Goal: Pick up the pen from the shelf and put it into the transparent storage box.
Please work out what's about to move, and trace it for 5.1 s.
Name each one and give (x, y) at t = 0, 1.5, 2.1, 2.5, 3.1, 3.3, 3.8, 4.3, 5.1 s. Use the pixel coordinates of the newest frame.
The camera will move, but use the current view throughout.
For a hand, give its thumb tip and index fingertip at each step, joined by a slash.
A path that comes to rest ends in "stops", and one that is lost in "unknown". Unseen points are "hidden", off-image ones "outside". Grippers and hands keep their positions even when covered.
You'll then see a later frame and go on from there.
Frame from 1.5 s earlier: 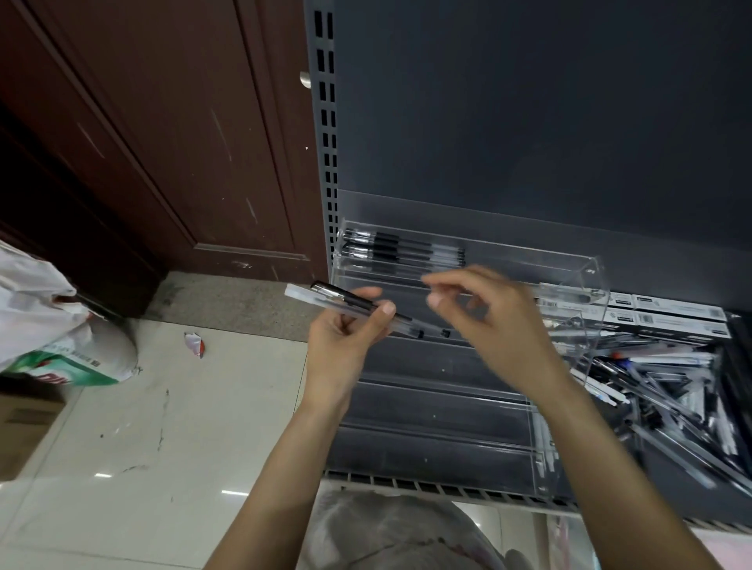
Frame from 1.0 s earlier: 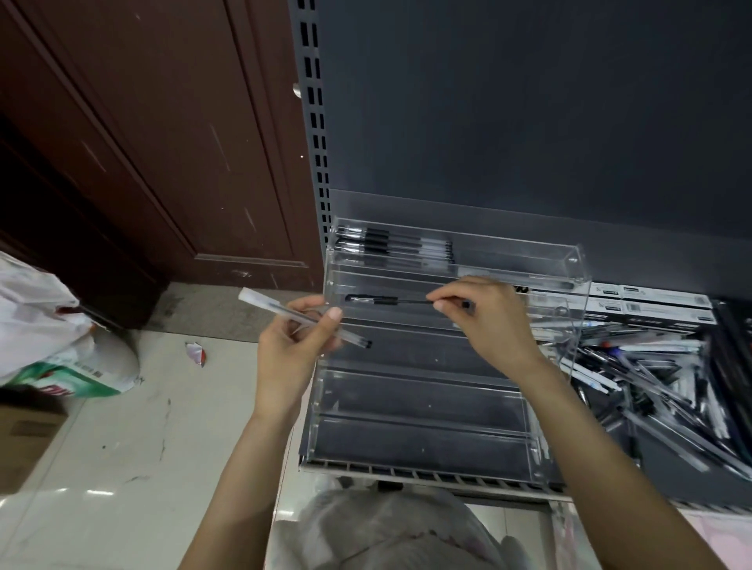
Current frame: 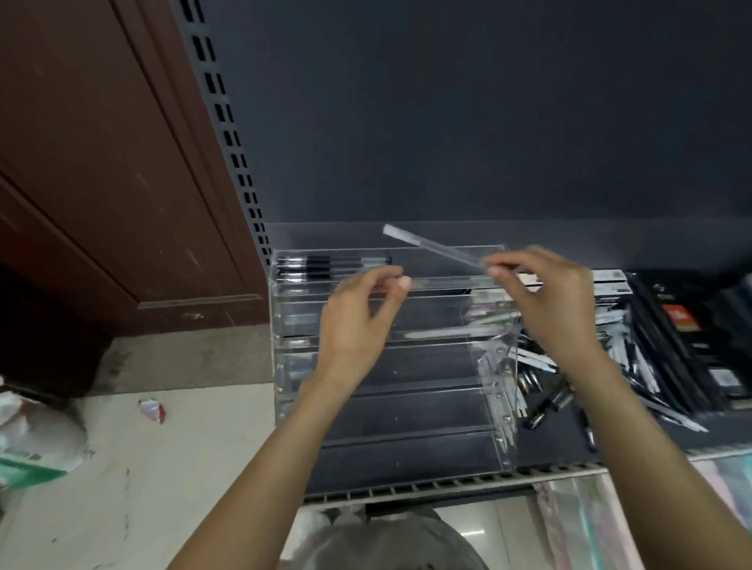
frosted translucent pen: (439, 248) (450, 277) stops
black capped gel pen: hidden hidden hidden hidden hidden hidden (549, 375) (602, 390) (638, 392)
white retractable pen: hidden hidden hidden hidden hidden hidden (545, 404) (614, 396) (646, 419)
white retractable pen: hidden hidden hidden hidden hidden hidden hidden (601, 424) (637, 431)
left hand: (407, 279)/(405, 269) (409, 280)/(405, 261) (587, 409)/(583, 380) (549, 405)/(523, 370) (560, 398)/(517, 350) (558, 400)/(523, 366) (562, 382)/(544, 386) (618, 412)/(625, 399) (660, 415)/(662, 400)
right hand: (489, 268)/(483, 261) (498, 262)/(488, 259) (643, 432)/(632, 406) (616, 425)/(603, 398) (580, 413)/(580, 391) (581, 413)/(578, 392) (589, 409)/(583, 392) (614, 408)/(607, 397) (645, 365)/(633, 347)

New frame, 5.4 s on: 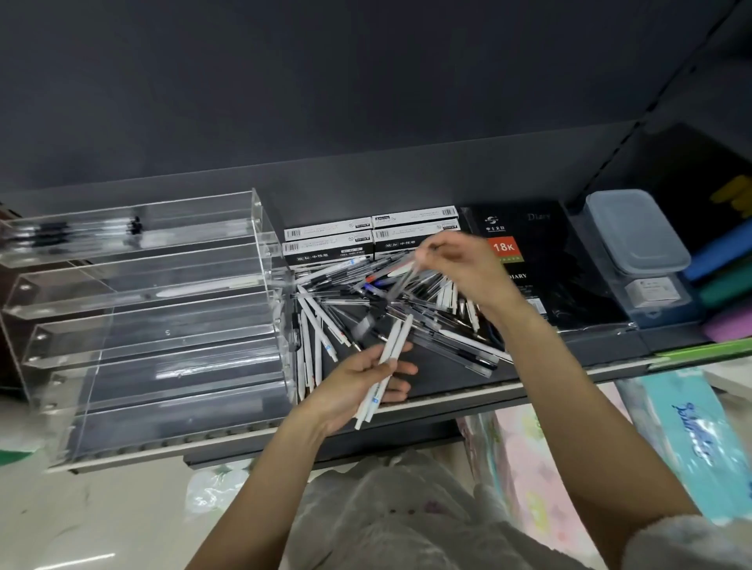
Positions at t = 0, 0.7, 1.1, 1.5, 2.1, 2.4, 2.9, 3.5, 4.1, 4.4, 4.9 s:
black capped gel pen: (390, 299) (366, 307) (318, 342) (201, 369) (92, 278) (102, 296) (93, 297) stops
white retractable pen: (390, 367) (363, 319) (323, 355) (201, 384) (5, 361) (7, 354) (10, 342) (67, 311) (208, 280) (202, 278) (211, 276)
white retractable pen: (377, 375) (362, 330) (328, 364) (222, 388) (57, 368) (62, 362) (62, 350) (110, 324) (123, 314) (139, 301) (243, 264)
left hand: (397, 360)/(413, 346) (366, 314)/(370, 296) (323, 346)/(321, 364) (193, 376)/(202, 381) outside/(3, 357) outside/(6, 346) outside/(11, 332) (58, 314)/(66, 302) (67, 303)/(57, 302) (74, 288)/(75, 288) (128, 261)/(133, 251)
right hand: (415, 257)/(413, 254) (403, 339)/(403, 343) (370, 352)/(372, 350) (255, 375)/(250, 373) (116, 274)/(107, 269) (116, 286)/(113, 283) (88, 290)/(77, 292) (87, 323)/(80, 314) (219, 266)/(214, 267) (216, 261)/(213, 261) (242, 260)/(232, 254)

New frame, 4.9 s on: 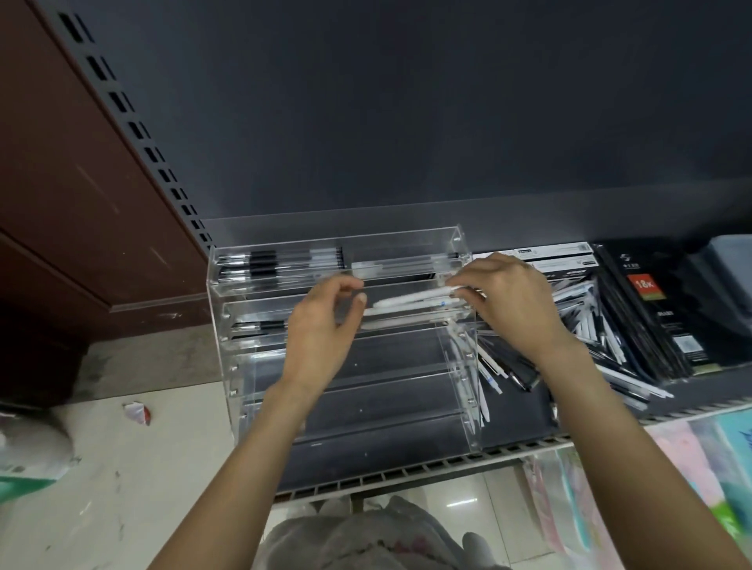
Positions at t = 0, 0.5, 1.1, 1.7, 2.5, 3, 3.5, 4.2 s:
white retractable pen: (421, 295) (414, 303) (417, 299) (403, 301) stops
bunch of white pens: hidden hidden hidden (487, 339) (481, 333) (473, 329) (477, 344) (517, 354)
left hand: (361, 295)/(362, 284) (385, 306)/(391, 301) (395, 303)/(401, 293) (546, 391)/(532, 348) (516, 358)/(483, 326) (513, 359)/(477, 335) (496, 356)/(473, 337) (521, 365)/(507, 346)
right hand: (460, 296)/(454, 290) (467, 309)/(433, 304) (505, 318)/(487, 297) (573, 404)/(565, 373) (547, 394)/(537, 355) (551, 390)/(536, 358) (551, 389)/(539, 356) (562, 389)/(552, 356)

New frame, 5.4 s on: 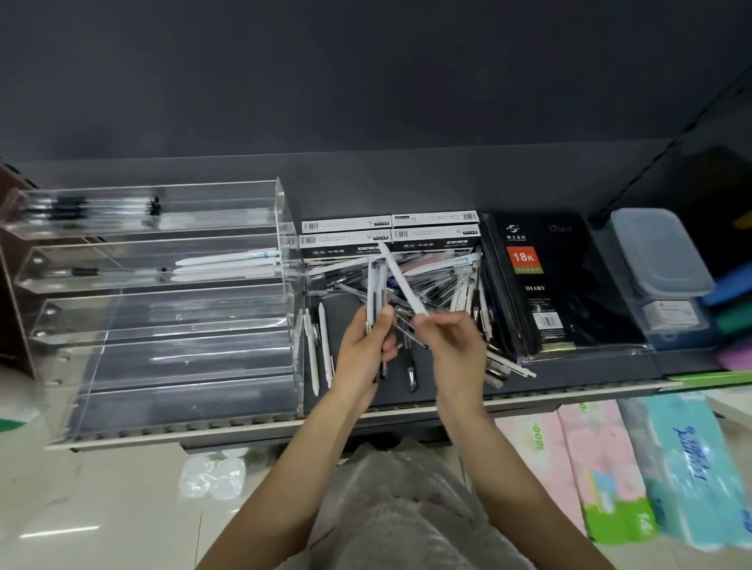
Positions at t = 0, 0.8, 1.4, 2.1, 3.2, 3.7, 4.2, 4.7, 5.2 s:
bunch of white pens: (376, 303) (396, 314) (399, 338) (362, 306) (298, 333) (64, 361) outside outside outside
black capped gel pen: hidden (390, 317) (404, 330) (446, 263) (313, 309) (175, 288) (131, 264) (109, 263) (109, 263)
black capped gel pen: hidden hidden hidden (441, 270) (306, 317) (93, 344) (3, 323) (10, 303) (99, 261)
left hand: (390, 307)/(397, 303) (407, 331)/(409, 335) (414, 348)/(416, 344) (369, 306)/(379, 296) (325, 329)/(340, 323) (79, 348)/(109, 342) outside/(10, 317) outside/(14, 293) outside/(9, 290)
right hand: (416, 320)/(428, 323) (386, 290)/(403, 266) (407, 313)/(397, 311) (479, 308)/(489, 301) (348, 348)/(354, 350) (207, 303)/(209, 302) (164, 266)/(161, 272) (36, 278)/(47, 277) (124, 262)/(124, 259)

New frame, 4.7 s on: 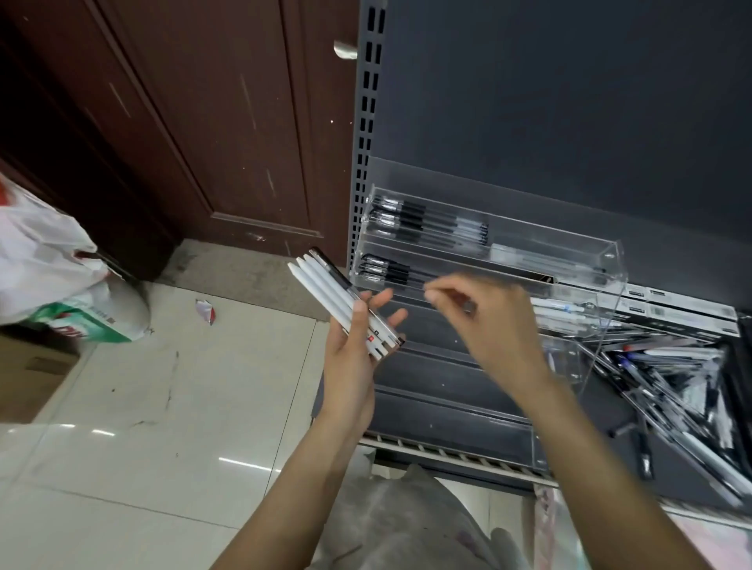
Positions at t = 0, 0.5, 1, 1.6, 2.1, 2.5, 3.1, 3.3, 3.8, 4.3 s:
bunch of white pens: (341, 308) (336, 304) (332, 309) (343, 314) (355, 315) (460, 335) (468, 316) (470, 314) (498, 324) (472, 335)
black capped gel pen: (355, 296) (436, 277) (421, 274) (413, 279) stops
white retractable pen: hidden hidden hidden hidden (362, 309) (474, 330) (539, 289) (531, 290) (550, 297) (550, 297)
left hand: (361, 300)/(374, 291) (356, 297)/(371, 288) (352, 303)/(367, 295) (364, 309)/(380, 301) (375, 306)/(397, 296) (489, 341)/(504, 350) (493, 312)/(512, 316) (496, 310)/(515, 313) (535, 331)/(539, 326) (502, 337)/(512, 332)
right hand: (426, 292)/(424, 291) (478, 291)/(476, 287) (467, 276)/(463, 273) (480, 285)/(436, 269) (399, 337)/(406, 327) (499, 359)/(503, 356) (591, 298)/(587, 297) (599, 305)/(579, 310) (558, 345)/(557, 328) (583, 320)/(579, 314)

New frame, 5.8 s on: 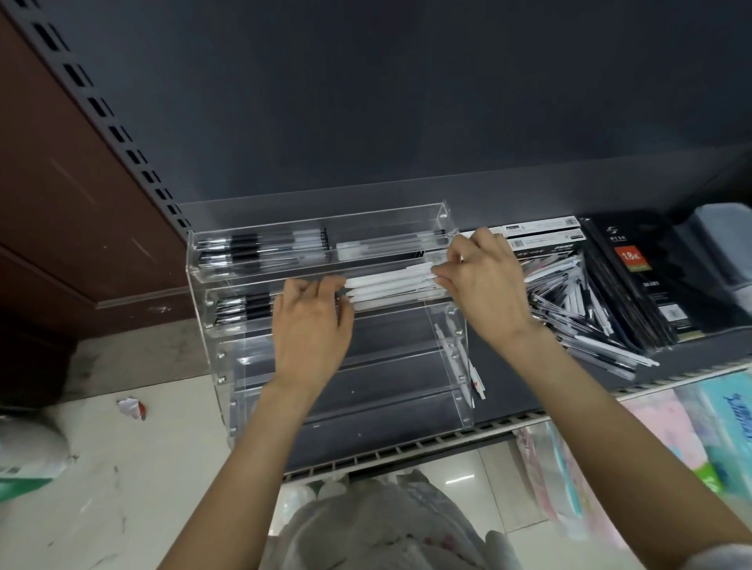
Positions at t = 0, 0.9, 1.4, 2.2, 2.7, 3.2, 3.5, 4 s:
bunch of white and translucent pens: hidden hidden (612, 346) (569, 336) (652, 311) (633, 319) (619, 323) (619, 317)
left hand: (340, 298)/(339, 284) (408, 297)/(414, 286) (547, 360)/(527, 330) (553, 367)/(526, 344) (629, 302)/(610, 300) (639, 295)/(642, 303) (623, 288)/(618, 294) (627, 296)/(638, 290)
right hand: (450, 286)/(450, 283) (556, 320)/(549, 301) (624, 390)/(622, 366) (603, 363)/(598, 341) (633, 312)/(633, 316) (622, 316)/(611, 336) (618, 322)/(598, 335) (618, 325)/(604, 342)

